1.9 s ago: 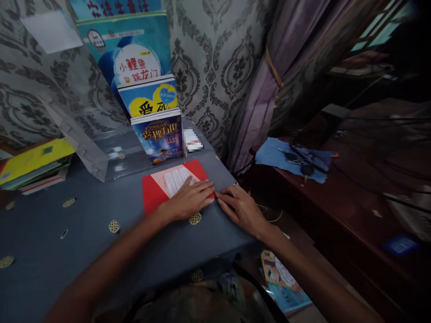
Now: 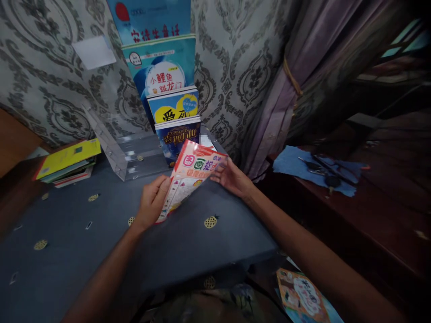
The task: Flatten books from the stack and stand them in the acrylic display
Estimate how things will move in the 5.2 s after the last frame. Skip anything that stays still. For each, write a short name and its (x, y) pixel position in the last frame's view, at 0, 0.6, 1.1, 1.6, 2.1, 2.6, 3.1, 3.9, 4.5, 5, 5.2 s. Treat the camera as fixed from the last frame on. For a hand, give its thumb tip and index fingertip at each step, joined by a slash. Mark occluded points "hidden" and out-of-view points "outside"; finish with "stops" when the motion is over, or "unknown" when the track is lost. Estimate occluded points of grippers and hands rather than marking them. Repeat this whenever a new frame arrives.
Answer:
red-bordered picture puzzle book: (190, 175) (200, 198) (200, 198) (200, 201) (201, 201) (199, 200) (196, 200) (196, 194) stops
left hand: (173, 179)/(172, 193) (177, 188)/(174, 196) (172, 183)/(173, 180) (172, 182)/(174, 176) (173, 183)/(173, 176) (173, 183)/(175, 179) (209, 202)/(217, 196) (219, 226)/(230, 218) (219, 220)/(228, 213) (216, 223)/(227, 216) (204, 234)/(214, 222)
right hand: (223, 157)/(208, 165) (211, 178)/(213, 182) (207, 183)/(215, 187) (180, 187)/(172, 180) (190, 180)/(185, 174) (206, 172)/(198, 167) (205, 171)/(198, 166) (206, 173)/(198, 168) (204, 173)/(197, 171) stops

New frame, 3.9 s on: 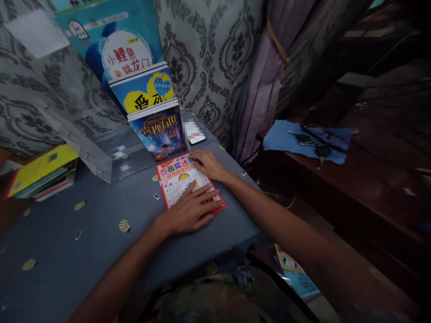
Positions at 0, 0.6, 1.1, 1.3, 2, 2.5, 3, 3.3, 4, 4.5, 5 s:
left hand: (213, 215)/(223, 205) (211, 209)/(221, 200) (209, 213)/(220, 204) (197, 226)/(207, 212) (164, 239)/(172, 233) (165, 236)/(175, 228) (165, 179)/(168, 172) (165, 175)/(167, 167) (165, 175)/(167, 167) (165, 176)/(167, 168) (164, 176)/(163, 168)
right hand: (195, 162)/(186, 159) (193, 163)/(186, 161) (192, 164)/(186, 163) (191, 163)/(186, 163) (149, 223)/(144, 207) (192, 201)/(185, 186) (192, 194)/(185, 186) (172, 182)/(167, 176) (183, 162)/(180, 158) (185, 161)/(181, 158) (188, 159)/(184, 158)

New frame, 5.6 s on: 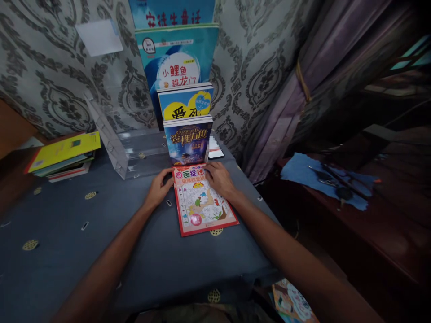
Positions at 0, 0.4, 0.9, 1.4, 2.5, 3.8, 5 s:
red-bordered picture puzzle book: (203, 199) (202, 199) (182, 213) (186, 207) stops
left hand: (174, 177)/(176, 170) (178, 179)/(172, 168) (185, 180)/(187, 169) (209, 196)/(210, 190) (218, 210)/(217, 208) (181, 204)/(180, 194) (170, 243)/(183, 237)
right hand: (206, 172)/(201, 169) (206, 172)/(201, 168) (206, 170)/(199, 166) (214, 173)/(206, 171) (235, 189)/(227, 190) (217, 189)/(213, 184) (209, 207)/(203, 204)

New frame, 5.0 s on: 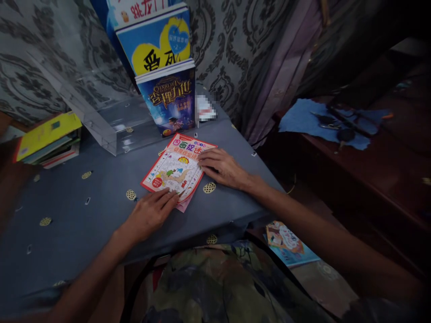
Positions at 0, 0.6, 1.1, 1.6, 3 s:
red-bordered picture puzzle book: (179, 170) (180, 166) (182, 172) (179, 172) (167, 160)
left hand: (166, 204)/(179, 198) (169, 199)/(175, 199) (167, 157)/(168, 152) (169, 149)/(168, 152) (134, 135)/(138, 144)
right hand: (201, 168)/(196, 167) (181, 217)/(176, 214) (186, 231)/(183, 232) unknown

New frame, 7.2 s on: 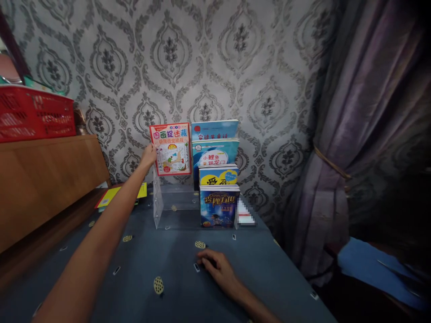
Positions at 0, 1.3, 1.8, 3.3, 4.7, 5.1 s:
yellow book with red spine: (119, 195) (119, 195) (119, 195) (122, 194) (119, 225) (123, 240)

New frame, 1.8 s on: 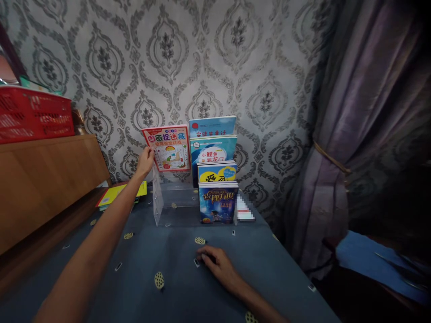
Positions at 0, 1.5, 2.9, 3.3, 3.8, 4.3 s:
yellow book with red spine: (119, 194) (122, 193) (120, 223) (124, 238) (125, 242) (119, 249)
left hand: (153, 150)/(155, 151) (139, 194)/(137, 188) (126, 249)/(130, 238) (115, 229)/(114, 224) (113, 232)/(110, 227) (109, 243)/(103, 239)
right hand: (200, 254)/(195, 255) (198, 254)/(194, 255) (199, 259)/(192, 261) stops

